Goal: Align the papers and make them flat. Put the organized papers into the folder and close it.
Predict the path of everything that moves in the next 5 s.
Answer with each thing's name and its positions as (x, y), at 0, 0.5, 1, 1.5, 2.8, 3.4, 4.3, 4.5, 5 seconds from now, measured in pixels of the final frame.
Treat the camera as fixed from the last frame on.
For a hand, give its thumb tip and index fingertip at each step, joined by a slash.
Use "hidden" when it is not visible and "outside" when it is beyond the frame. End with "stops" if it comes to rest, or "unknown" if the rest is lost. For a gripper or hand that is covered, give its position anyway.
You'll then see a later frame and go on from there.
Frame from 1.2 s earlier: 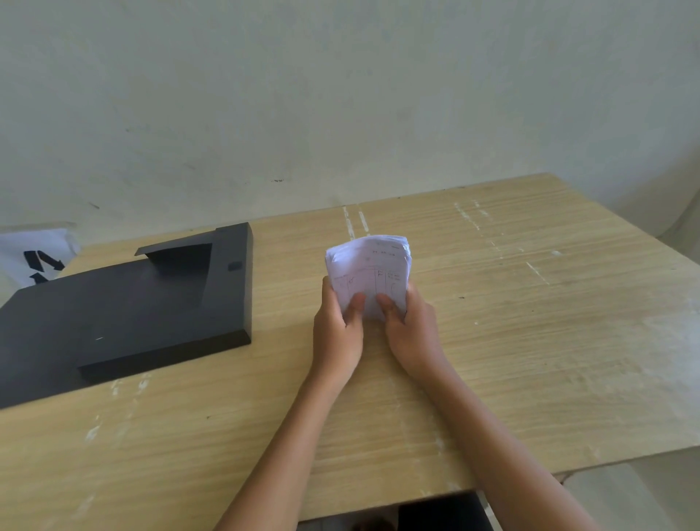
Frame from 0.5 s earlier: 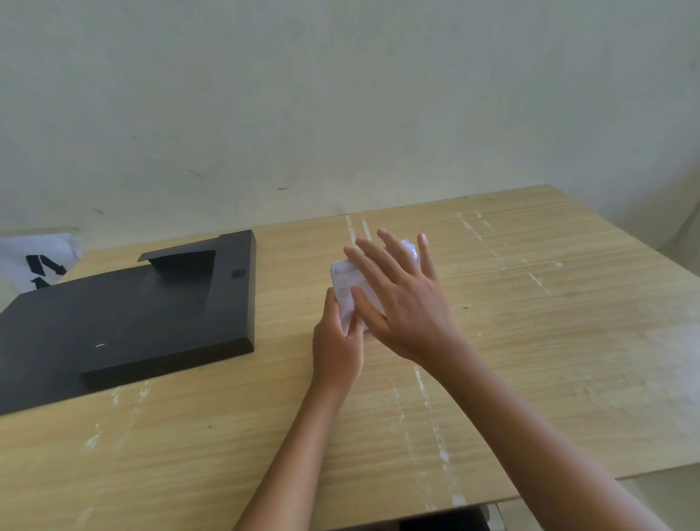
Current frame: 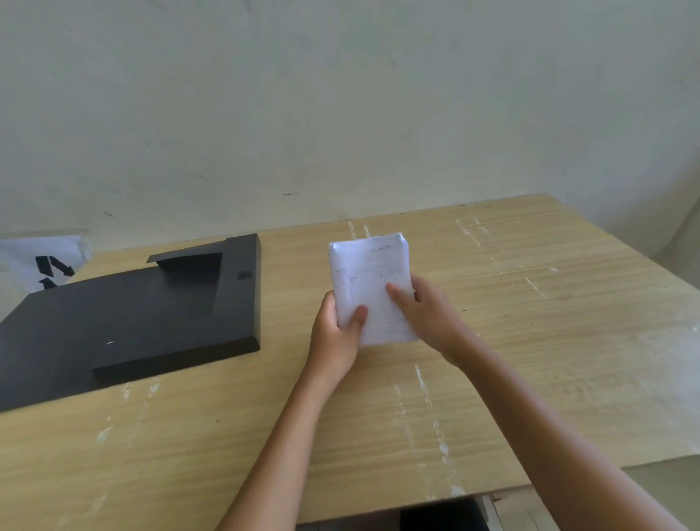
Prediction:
stack of white papers: (372, 288) (275, 285) (150, 285) (204, 290) (187, 297) (187, 297) hidden hidden hidden
black box folder: (164, 312) (164, 312) (164, 312) (164, 312) (158, 316) (149, 314) (188, 295) (199, 303) (233, 297)
left hand: (362, 303)/(357, 295) (250, 291)/(253, 280) (129, 286)/(127, 285) (200, 292)/(182, 292) outside outside (208, 343)/(193, 292) (187, 343)/(171, 300) (233, 352)/(215, 302)
right hand: (390, 282)/(386, 292) (300, 276)/(304, 276) (225, 334)/(228, 311) (227, 332)/(229, 313) (164, 365)/(159, 347) (164, 362)/(156, 347) (244, 271)/(258, 269) (249, 288)/(267, 283) (280, 284)/(276, 281)

